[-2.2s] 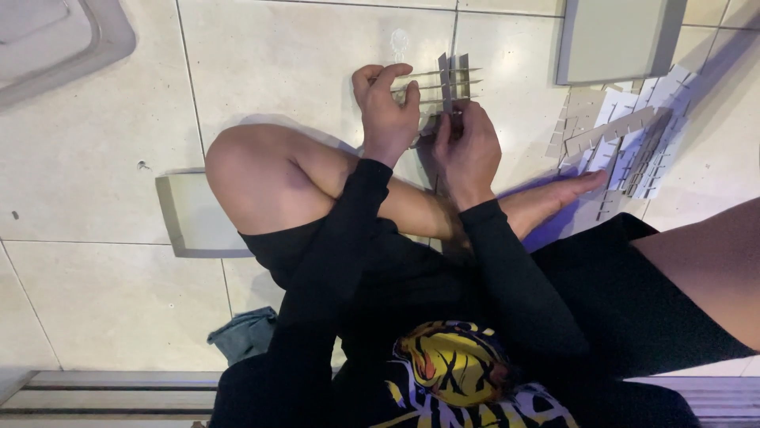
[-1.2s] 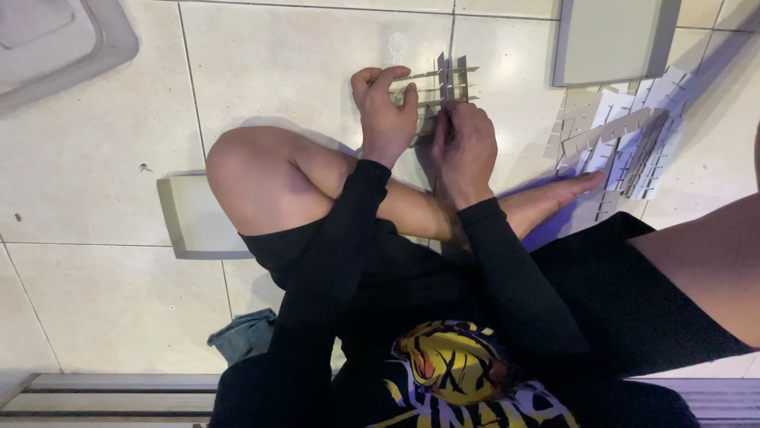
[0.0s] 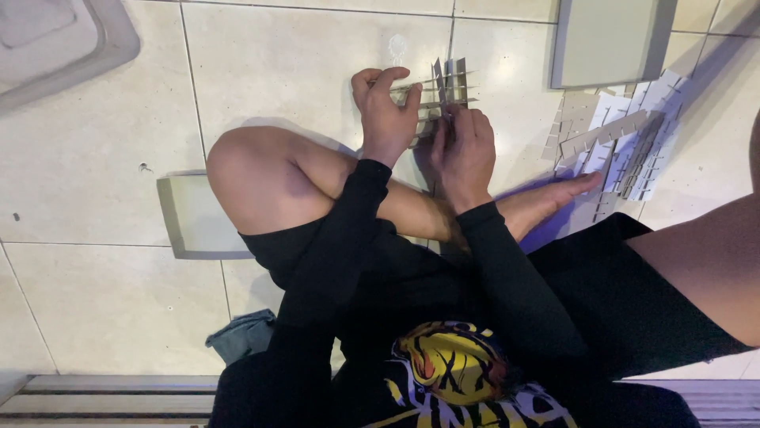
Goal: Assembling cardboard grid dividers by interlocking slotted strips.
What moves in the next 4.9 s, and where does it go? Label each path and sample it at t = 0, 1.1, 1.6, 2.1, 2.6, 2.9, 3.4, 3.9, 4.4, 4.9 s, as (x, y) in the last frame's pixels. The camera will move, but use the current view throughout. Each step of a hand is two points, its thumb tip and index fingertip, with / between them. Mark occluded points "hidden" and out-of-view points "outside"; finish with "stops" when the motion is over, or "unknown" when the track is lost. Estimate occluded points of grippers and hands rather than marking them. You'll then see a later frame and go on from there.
left hand: (416, 87)/(411, 74) (434, 103)/(405, 74) (435, 100)/(405, 74) (433, 97)/(405, 73) (433, 99)/(406, 73) (433, 99)/(405, 72) (433, 99)/(405, 74) (432, 96)/(406, 74) (423, 77)/(422, 72) (430, 81)/(424, 68)
right hand: (448, 123)/(447, 111) (447, 131)/(447, 121) (451, 131)/(448, 125) (449, 131)/(445, 124) (448, 131)/(443, 122) (449, 131)/(446, 128) (445, 127)/(445, 119) (446, 123)/(447, 113) (448, 121)/(443, 114) (465, 133)/(462, 127)

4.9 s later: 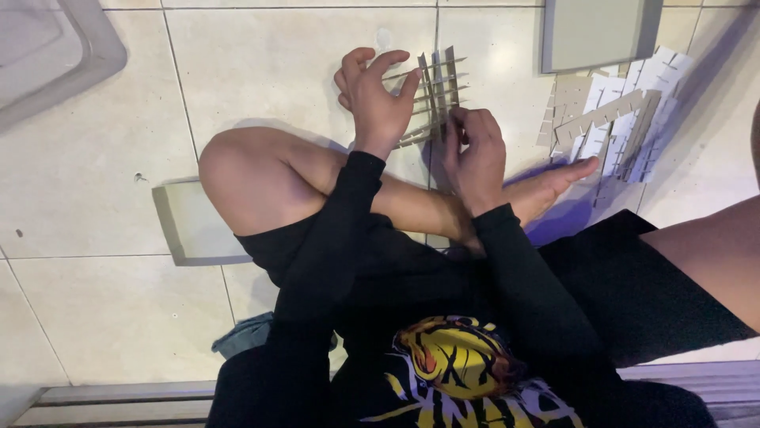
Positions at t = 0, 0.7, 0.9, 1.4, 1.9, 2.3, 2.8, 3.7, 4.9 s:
left hand: (416, 72)/(410, 60) (430, 136)/(428, 130) (426, 133)/(427, 132) (420, 129)/(421, 118) (424, 142)/(427, 148) (418, 142)/(424, 151) (415, 140)/(420, 151) (410, 126)/(415, 133) (413, 128)/(415, 133)
right hand: (454, 124)/(451, 117) (443, 158)/(447, 143) (444, 152)/(447, 133) (447, 152)/(445, 134) (444, 147)/(446, 131) (443, 145)/(443, 136) (443, 149)/(443, 137) (443, 149)/(443, 138) (443, 119)/(445, 106)

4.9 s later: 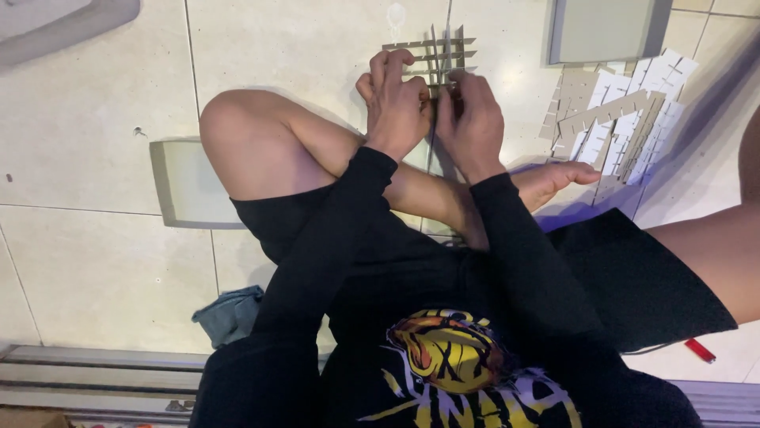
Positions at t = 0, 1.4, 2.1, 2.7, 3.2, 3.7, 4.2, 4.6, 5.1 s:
slotted cardboard strip: (603, 112) (603, 112) (603, 112) (603, 112) (603, 112) (601, 116) (600, 120) (616, 116) (485, 84)
left hand: (417, 104)/(418, 108) (423, 97)/(426, 102) (424, 109)/(430, 108) (420, 112)/(425, 123) (426, 107)/(432, 102) (388, 58)/(387, 35) (400, 59)/(390, 34) (403, 66)/(394, 46) (399, 64)/(385, 34)
right hand: (447, 90)/(449, 77) (443, 127)/(441, 116) (446, 126)/(446, 111) (444, 125)/(443, 117) (443, 127)/(440, 118) (632, 122)/(627, 93) (620, 130)/(622, 120) (650, 112)/(628, 115) (499, 97)/(505, 98)

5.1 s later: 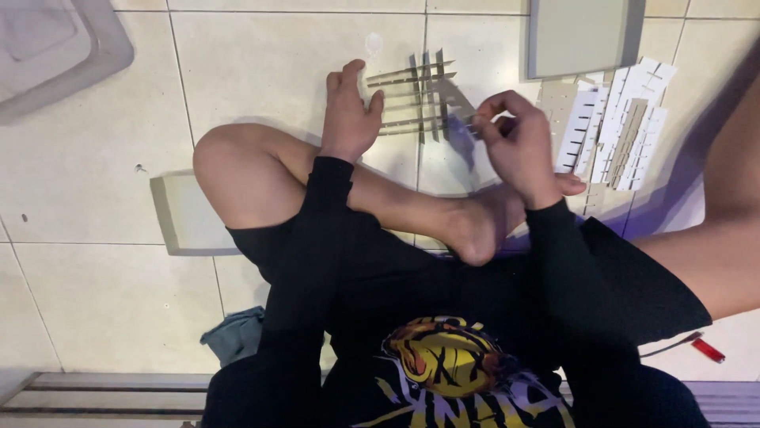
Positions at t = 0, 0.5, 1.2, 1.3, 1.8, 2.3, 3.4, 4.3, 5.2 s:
slotted cardboard strip: (461, 107) (413, 92) (409, 89) (411, 89) (408, 88) stops
left hand: (378, 90)/(364, 62) (371, 63)/(361, 51) (377, 61)/(364, 40) (378, 63)/(365, 43) (381, 72)/(376, 53) (389, 83)/(377, 54) (384, 71)/(385, 63) (392, 88)/(370, 54) (394, 91)/(397, 91)
right hand: (475, 118)/(481, 119) (426, 123)/(426, 122) (419, 117)/(422, 116) (421, 117)/(424, 113) (414, 113)/(418, 110) (406, 111)/(408, 85) (408, 117)/(404, 84) (409, 123)/(406, 95) (408, 118)/(404, 91)

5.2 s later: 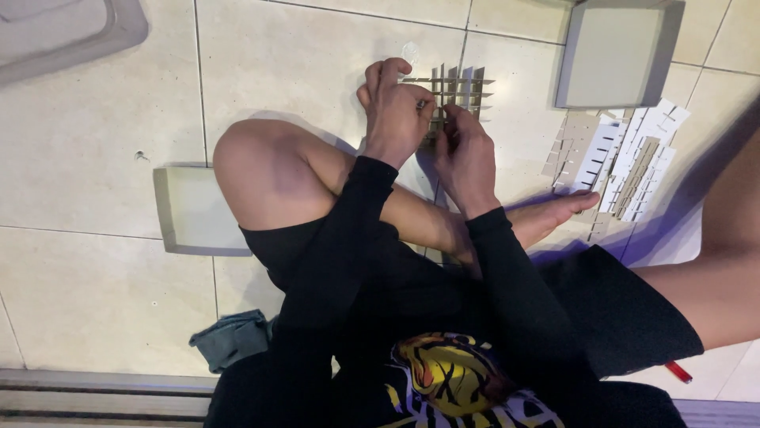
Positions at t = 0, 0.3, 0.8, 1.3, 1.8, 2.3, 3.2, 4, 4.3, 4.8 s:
slotted cardboard strip: (597, 159) (597, 159) (597, 159) (597, 159) (597, 159) (597, 159) (597, 159) (608, 162) (599, 160) (629, 141)
left hand: (430, 105)/(434, 105) (429, 106)/(432, 105) (430, 83)/(430, 80) (428, 84)/(433, 84) (422, 78)/(431, 86) (431, 84)/(435, 70) (415, 152)/(416, 138) (423, 137)/(389, 105) (424, 140)/(392, 111) (412, 123)/(392, 97)
right hand: (446, 135)/(444, 107) (448, 132)/(449, 103) (445, 110)/(447, 101) (448, 106)/(443, 85) (448, 101)/(447, 89) (456, 104)/(453, 96) (541, 157)/(540, 149) (610, 176)/(607, 177) (596, 178)/(601, 176) (635, 156)/(633, 150)

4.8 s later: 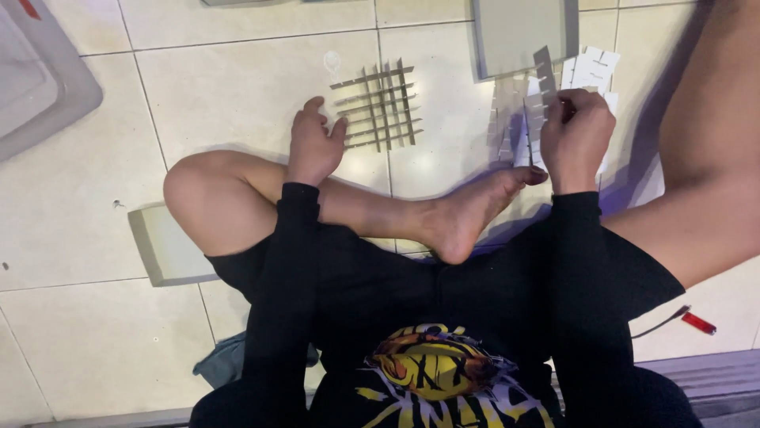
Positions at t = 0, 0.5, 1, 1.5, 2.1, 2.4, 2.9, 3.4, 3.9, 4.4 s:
slotted cardboard strip: (549, 90) (359, 107) (358, 100) (359, 101) (357, 101) (357, 103) (360, 104) (357, 105) stops
left hand: (340, 120)/(320, 102) (340, 85)/(343, 74) (345, 87)/(348, 82) (341, 86)/(345, 85) (339, 87)/(344, 87) (340, 87)/(344, 88) (342, 84)/(343, 87) (338, 88)/(344, 89) stops
right hand: (560, 104)/(558, 99) (364, 121)/(378, 139) (364, 113)/(372, 125) (364, 117)/(370, 127) (364, 116)/(370, 126) (363, 116)/(368, 127) (364, 117)/(372, 129) (362, 107)/(366, 111) (358, 101)/(365, 106) (358, 96)/(364, 102)

